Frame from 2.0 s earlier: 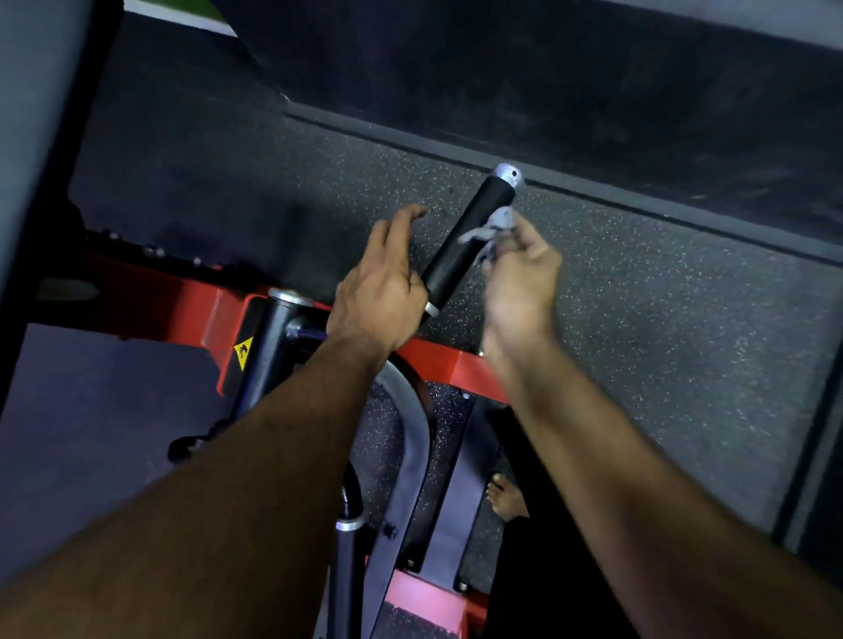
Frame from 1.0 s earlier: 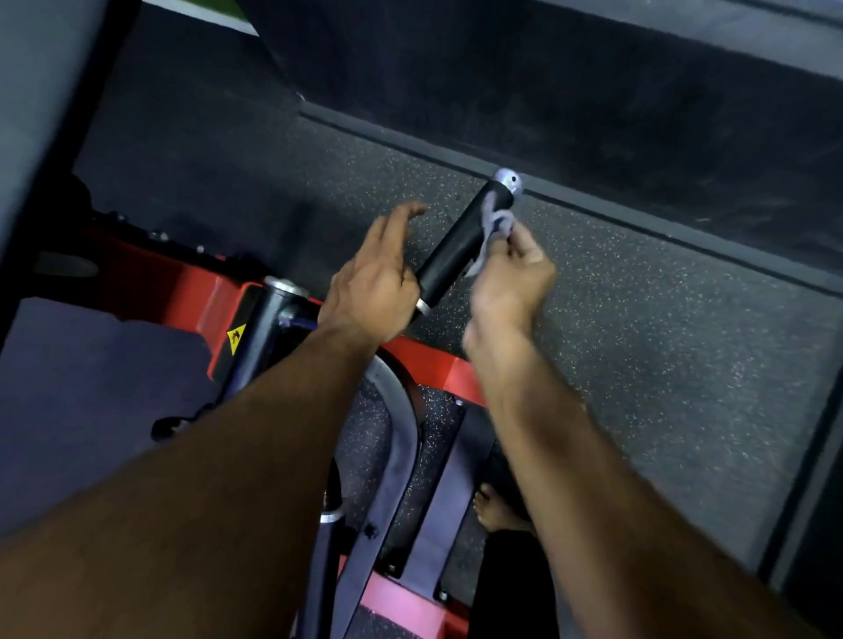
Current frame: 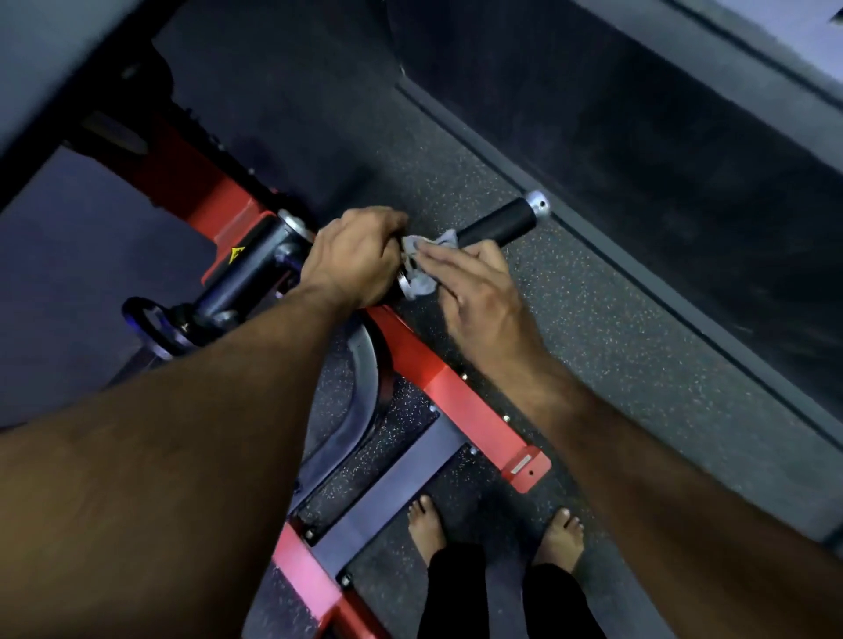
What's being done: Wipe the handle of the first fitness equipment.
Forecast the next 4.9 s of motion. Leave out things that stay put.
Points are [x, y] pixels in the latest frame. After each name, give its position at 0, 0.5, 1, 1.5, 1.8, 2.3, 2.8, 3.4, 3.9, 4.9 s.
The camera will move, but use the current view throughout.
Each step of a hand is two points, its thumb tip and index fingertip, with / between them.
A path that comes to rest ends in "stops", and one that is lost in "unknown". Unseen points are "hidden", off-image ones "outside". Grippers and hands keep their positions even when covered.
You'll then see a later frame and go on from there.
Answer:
small crumpled grey-white wipe: [424, 262] [407, 266] [445, 233] [498, 200] [481, 215] [484, 211] [477, 215] [468, 219] [457, 232] [410, 256]
left hand: [390, 239]/[392, 248] [386, 239]/[392, 241] [380, 237]/[402, 229] [381, 235]/[406, 230] [410, 221]/[398, 232] [455, 292]/[440, 261] [439, 286]/[440, 267] [440, 285]/[440, 267] [453, 293]/[429, 272] [425, 298]/[380, 287]
right hand: [447, 277]/[426, 247] [415, 280]/[402, 259] [449, 250]/[443, 229] [504, 211]/[506, 188] [485, 233]/[481, 210] [495, 216]/[501, 221] [464, 218]/[499, 229] [457, 221]/[491, 239] [491, 241]/[462, 210] [405, 279]/[404, 274]

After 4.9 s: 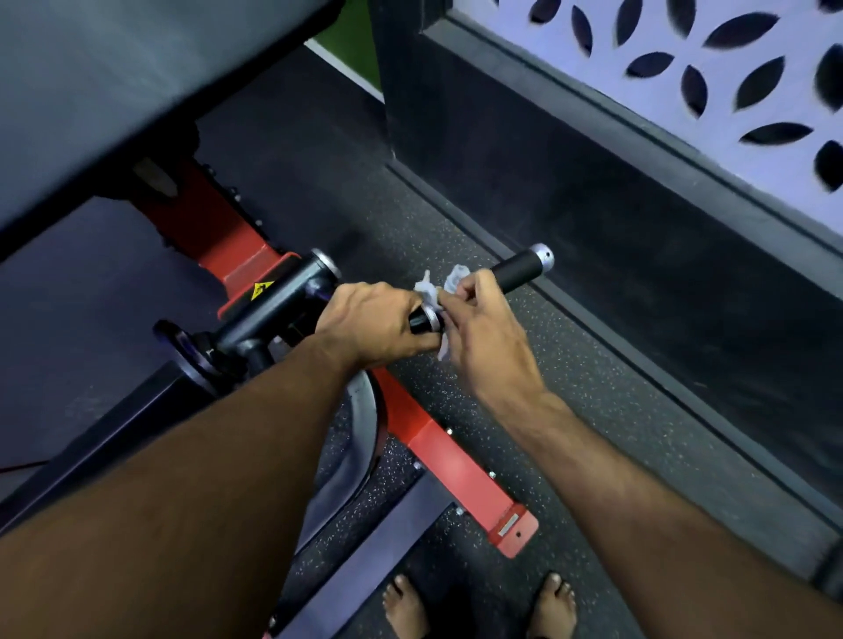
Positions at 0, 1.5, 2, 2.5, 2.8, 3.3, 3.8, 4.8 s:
small crumpled grey-white wipe: [441, 291] [469, 318] [489, 316] [475, 316] [486, 309] [488, 314] [530, 284] [397, 450]
left hand: [448, 332]/[404, 321] [422, 324]/[420, 312] [418, 327]/[423, 312] [421, 326]/[422, 310] [421, 326]/[419, 312] [421, 327]/[415, 314] [425, 330]/[416, 315] [338, 533]/[319, 444]
right hand: [437, 311]/[434, 307] [452, 340]/[453, 320] [470, 325]/[472, 308] [456, 316]/[452, 295] [466, 310]/[459, 285] [475, 326]/[475, 304] [514, 297]/[520, 281] [406, 455]/[404, 431]

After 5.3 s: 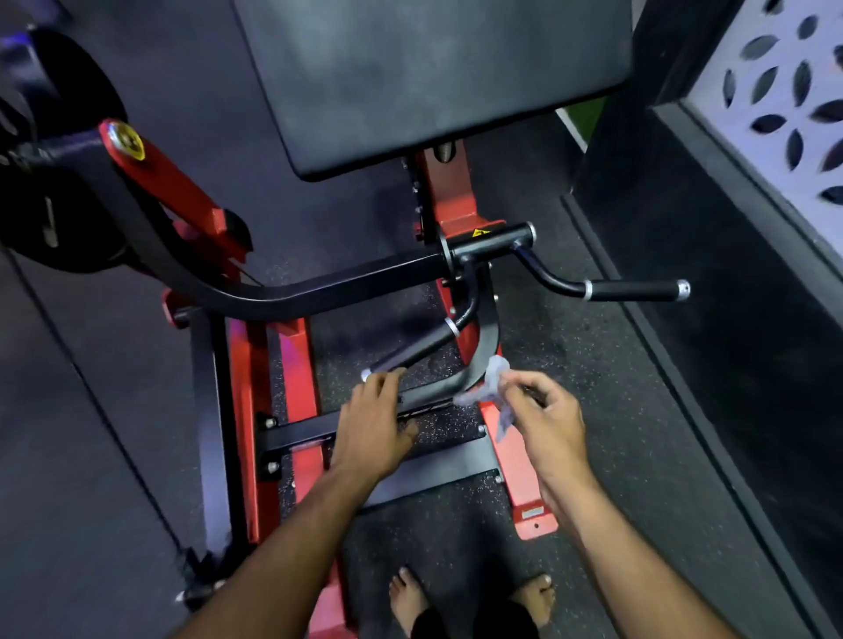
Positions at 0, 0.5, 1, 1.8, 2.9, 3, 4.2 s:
small crumpled grey-white wipe: [493, 387] [482, 354] [441, 338] [430, 345] [423, 339] [430, 337] [435, 327]
left hand: [415, 422]/[400, 370] [405, 372]/[400, 363] stops
right hand: [498, 382]/[498, 381] [480, 359]/[482, 341] [435, 341]/[433, 328] [435, 337]/[431, 329] [409, 346]/[420, 321] [416, 351]/[420, 330] [435, 347]/[423, 321]

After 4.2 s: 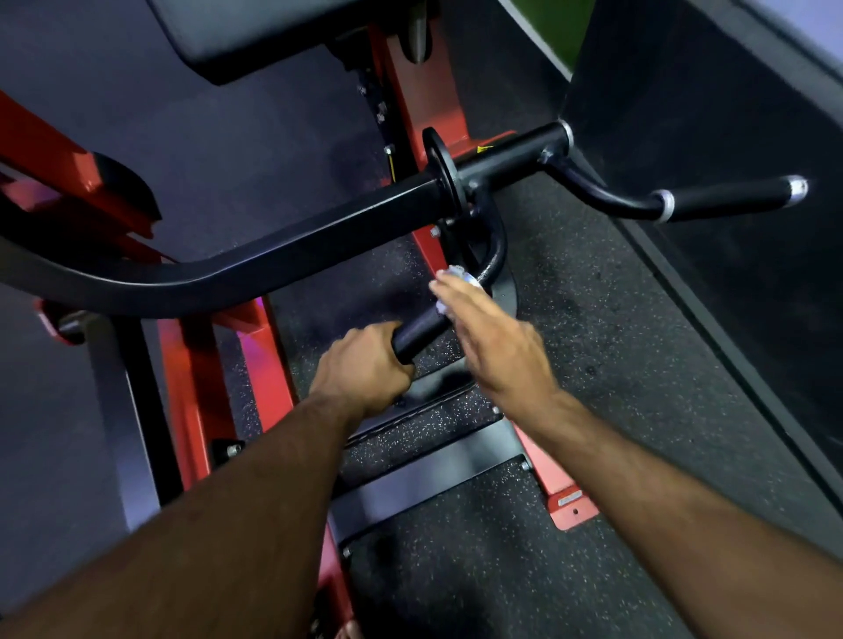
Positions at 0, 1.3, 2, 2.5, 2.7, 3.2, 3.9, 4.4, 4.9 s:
small crumpled grey-white wipe: [450, 287] [425, 306] [477, 323] [459, 318] [464, 326] [460, 317] [466, 314] [475, 317] [484, 319]
right hand: [453, 318]/[430, 280] [454, 345]/[410, 301] [491, 321]/[468, 314] [465, 317]/[460, 298] [465, 323]/[465, 317] [479, 298]/[464, 296] [484, 307]/[465, 286] unknown

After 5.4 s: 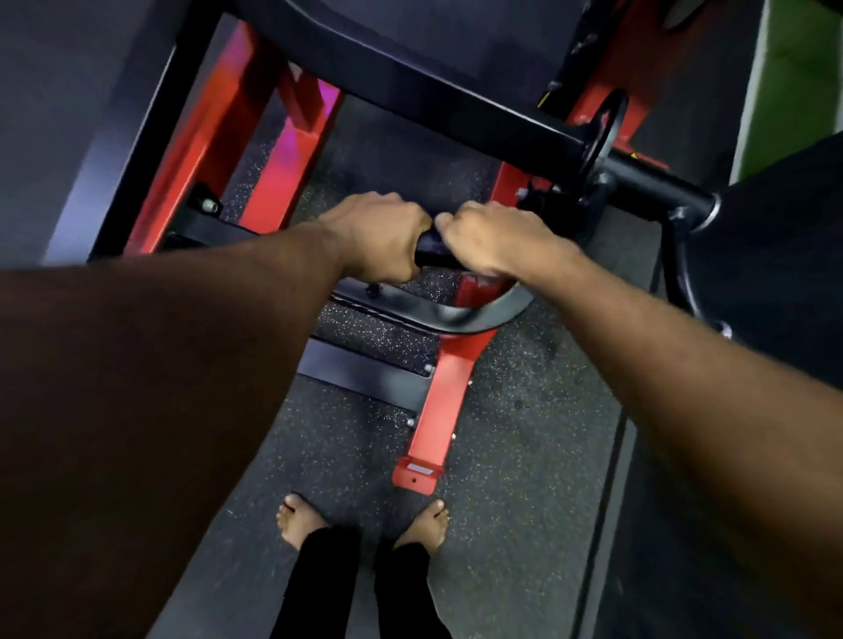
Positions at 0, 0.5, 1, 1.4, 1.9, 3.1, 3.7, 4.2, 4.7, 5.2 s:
small crumpled grey-white wipe: [473, 269] [438, 249] [444, 251] [451, 247] [458, 242] [468, 251] [462, 242] [462, 239] [486, 240] [473, 245]
left hand: [411, 263]/[413, 253] [411, 263]/[409, 257] [408, 278]/[406, 273] [404, 199]/[408, 231] [383, 216]/[376, 243] [378, 212]/[383, 251] [376, 240]/[379, 269] [385, 212]/[385, 237] [421, 211]/[404, 237] [410, 203]/[395, 236]
right hand: [451, 228]/[457, 239] [448, 244]/[442, 236] [457, 253]/[438, 228] [456, 241]/[434, 221] [454, 227]/[449, 210] [477, 250]/[463, 234] [458, 249]/[456, 228] [471, 248]/[456, 227] [477, 271]/[469, 241] [488, 272]/[467, 239]

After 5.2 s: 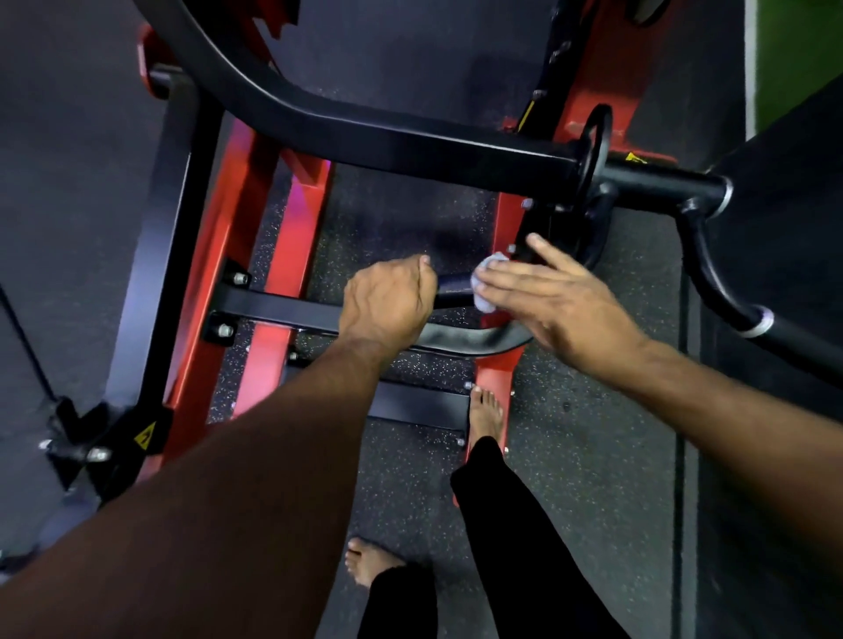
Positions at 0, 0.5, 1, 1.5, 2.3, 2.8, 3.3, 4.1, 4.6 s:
small crumpled grey-white wipe: [487, 281] [472, 277] [449, 282] [454, 281] [462, 300] [466, 311] [440, 290] [445, 288] [425, 290]
left hand: [421, 253]/[412, 284] [419, 250]/[410, 287] [421, 246]/[414, 285] [420, 248]/[410, 279] [418, 248]/[412, 289] [422, 247]/[414, 287] [419, 249]/[408, 293] [389, 269]/[412, 229] [389, 263]/[407, 227]
right hand: [507, 303]/[481, 277] [484, 271]/[466, 255] [459, 272]/[447, 269] [451, 272]/[454, 277] unknown

